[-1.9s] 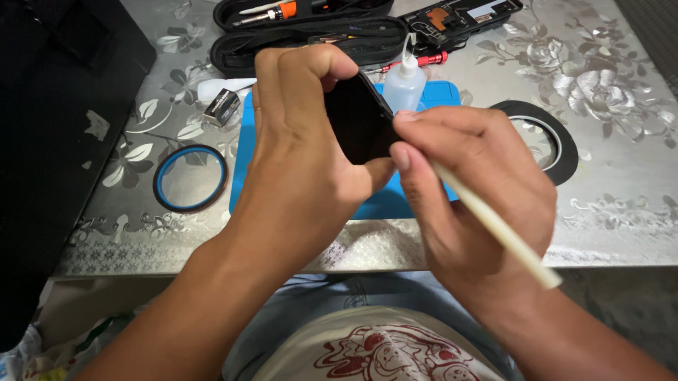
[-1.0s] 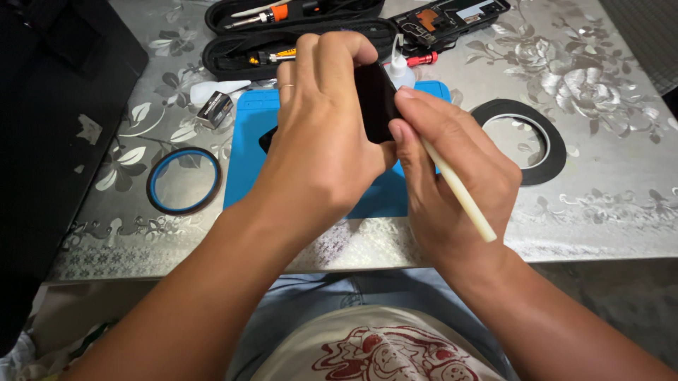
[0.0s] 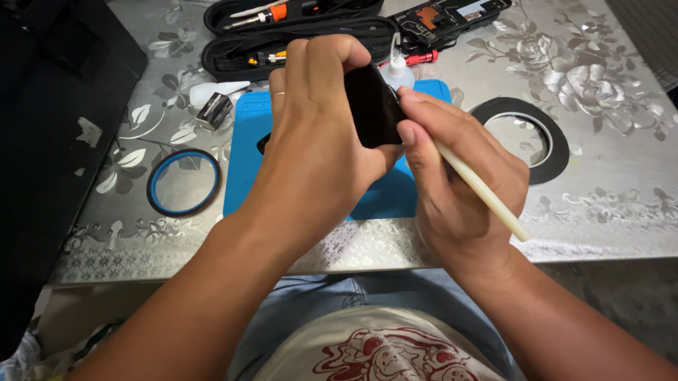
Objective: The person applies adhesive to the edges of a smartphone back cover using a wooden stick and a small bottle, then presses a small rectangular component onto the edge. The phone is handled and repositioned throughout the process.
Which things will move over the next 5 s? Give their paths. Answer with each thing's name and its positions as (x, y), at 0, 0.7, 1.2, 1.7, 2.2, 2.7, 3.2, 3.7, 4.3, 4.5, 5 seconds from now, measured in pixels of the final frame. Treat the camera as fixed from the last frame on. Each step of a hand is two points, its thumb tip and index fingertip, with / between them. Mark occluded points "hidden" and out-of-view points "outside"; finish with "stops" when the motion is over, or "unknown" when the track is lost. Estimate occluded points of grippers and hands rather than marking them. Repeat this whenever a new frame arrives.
black smartphone: (370, 108) (367, 108) (368, 109) (368, 110) (371, 113) (374, 114) (379, 114) (382, 123) (328, 162) stops
wooden stick tool with metal tip: (475, 185) (462, 192) (465, 192) (473, 183) (482, 172) (455, 195) (453, 189) (466, 177) (498, 162) (502, 157) (504, 132)
left hand: (397, 144)/(360, 58) (395, 141)/(361, 59) (395, 139)/(357, 65) (396, 142)/(361, 60) (400, 141)/(364, 69) (403, 143)/(366, 61) (405, 134)/(376, 63) (398, 145)/(382, 66) (387, 169)/(395, 111) (387, 167)/(394, 117) (383, 164)/(390, 131)
right hand: (406, 123)/(411, 101) (397, 123)/(401, 102) (396, 124)/(400, 103) (397, 120)/(397, 101) (404, 122)/(406, 103) (400, 122)/(404, 103) (398, 121)/(405, 102) (403, 124)/(407, 104) (432, 151)/(428, 131) (437, 148)/(431, 134) (445, 134)/(446, 124)

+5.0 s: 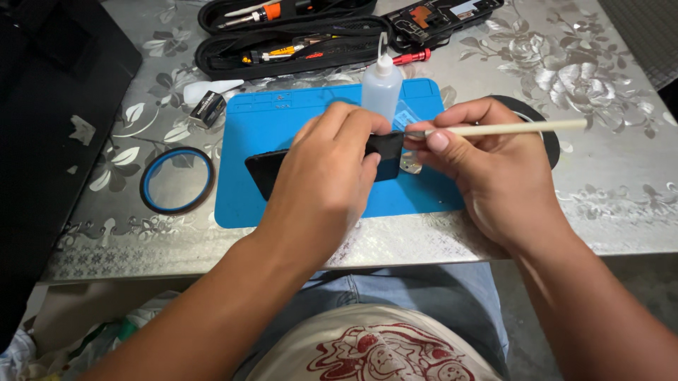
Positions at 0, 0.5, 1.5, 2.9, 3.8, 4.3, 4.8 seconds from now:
wooden stick tool with metal tip: (498, 129) (495, 117) (500, 112) (499, 125) (501, 149) (496, 137) (493, 122)
left hand: (378, 162)/(385, 129) (372, 158)/(370, 137) (381, 151)/(381, 150) (369, 163)/(372, 146) (370, 160)/(385, 151) (365, 157)/(364, 138) (354, 155)/(366, 149)
right hand: (439, 132)/(440, 122) (421, 136)/(427, 126) (443, 127)/(445, 121) (437, 138)/(443, 129) (422, 151)/(443, 146) (423, 145)/(439, 138) (422, 140)/(430, 129)

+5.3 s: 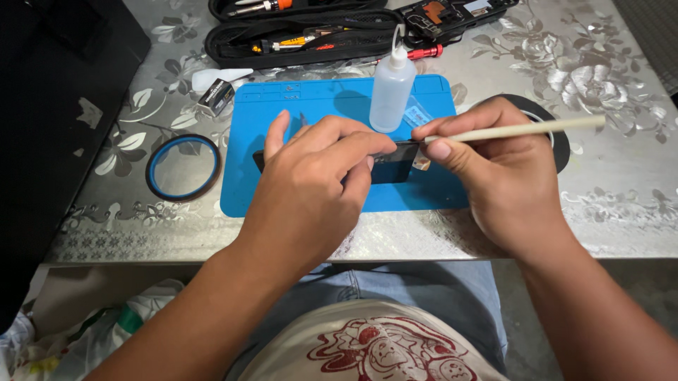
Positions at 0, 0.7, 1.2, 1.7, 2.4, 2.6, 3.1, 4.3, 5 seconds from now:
black smartphone: (335, 164) (336, 163) (338, 163) (345, 163) (317, 131) (311, 129) (305, 154) (318, 158) (318, 158)
wooden stick tool with metal tip: (511, 130) (485, 197) (481, 199) (504, 166) (501, 142) (482, 145) (468, 124) (394, 122) (394, 122)
translucent squeeze bottle: (392, 91) (392, 91) (392, 91) (392, 91) (392, 91) (392, 91) (392, 91) (400, 80) (499, 29)
left hand: (366, 165)/(385, 156) (369, 159)/(386, 149) (369, 159)/(373, 138) (336, 169)/(305, 93) (294, 121)/(266, 90) (300, 124)/(248, 108) (268, 142)/(272, 138) (366, 130)/(354, 95) (333, 15)/(339, 17)
right hand: (435, 142)/(448, 132) (419, 167)/(432, 158) (418, 161)/(430, 156) (426, 156)/(440, 149) (425, 131)/(437, 128) (411, 134)/(423, 133) (400, 126)/(406, 121) (384, 101)/(405, 68) (477, 49)/outside

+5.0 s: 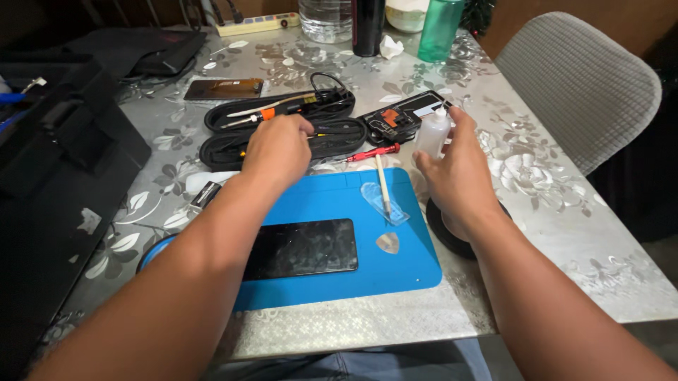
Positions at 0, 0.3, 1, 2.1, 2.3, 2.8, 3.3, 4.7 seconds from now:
small purple razor blade packet: hidden (322, 132) (325, 150) (315, 171) (314, 166) (314, 165) (313, 162) (325, 175)
left hand: (303, 131)/(309, 131) (315, 138)/(314, 125) (323, 153)/(320, 137) (302, 172)/(303, 157) (304, 168)/(295, 162) (305, 168)/(297, 161) (302, 164)/(296, 160) (309, 180)/(318, 162)
right hand: (416, 153)/(454, 107) (404, 161)/(417, 134) (358, 182)/(357, 162) (332, 171)/(336, 168) (334, 168)/(336, 162) stops

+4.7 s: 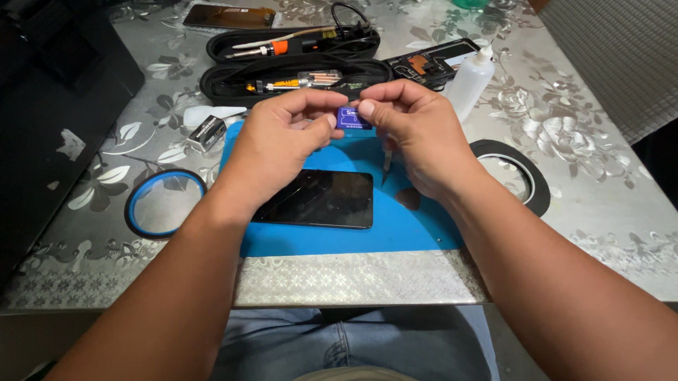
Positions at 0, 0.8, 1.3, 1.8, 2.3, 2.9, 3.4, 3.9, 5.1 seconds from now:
small purple razor blade packet: (353, 117) (351, 115) (356, 104) (354, 105) (362, 103) (356, 103) (355, 108) (347, 111) (339, 106)
left hand: (335, 121)/(346, 101) (336, 119)/(334, 105) (334, 121)/(334, 103) (339, 125)/(337, 115) (346, 116)/(342, 108) (350, 120)/(345, 105) (341, 123)/(344, 108) (344, 119)/(350, 100) (340, 108)/(342, 77)
right hand: (365, 106)/(365, 102) (366, 105)/(362, 99) (377, 96)/(379, 84) (365, 99)/(367, 87) (384, 92)/(367, 89) (371, 94)/(360, 80) (369, 98)/(366, 86) (357, 116)/(346, 105) (357, 130)/(341, 119)

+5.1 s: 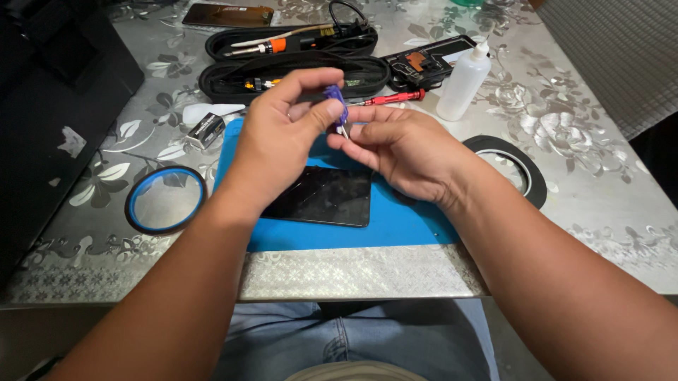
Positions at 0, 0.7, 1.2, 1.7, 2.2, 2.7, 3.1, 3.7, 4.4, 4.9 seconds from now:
small purple razor blade packet: (337, 105) (333, 105) (342, 118) (294, 101) (300, 77) (300, 80) (294, 68) (361, 99) (363, 108) (361, 107)
metal razor blade: hidden (355, 108) (359, 99) (384, 90) (381, 96) (377, 99) (380, 98) hidden hidden hidden
left hand: (338, 107)/(340, 76) (335, 112)/(332, 83) (347, 129)/(340, 99) (298, 99)/(295, 79) (288, 64)/(284, 56) (286, 73)/(280, 62) (289, 60)/(289, 55) (337, 97)/(346, 91) (341, 102)/(346, 97) (338, 104)/(343, 97)
right hand: (356, 128)/(339, 118) (363, 102)/(361, 97) (376, 86)/(374, 82) (397, 85)/(397, 76) (394, 92)/(393, 84) (390, 97)/(390, 90) (395, 98)/(395, 92) (365, 116)/(367, 97) stops

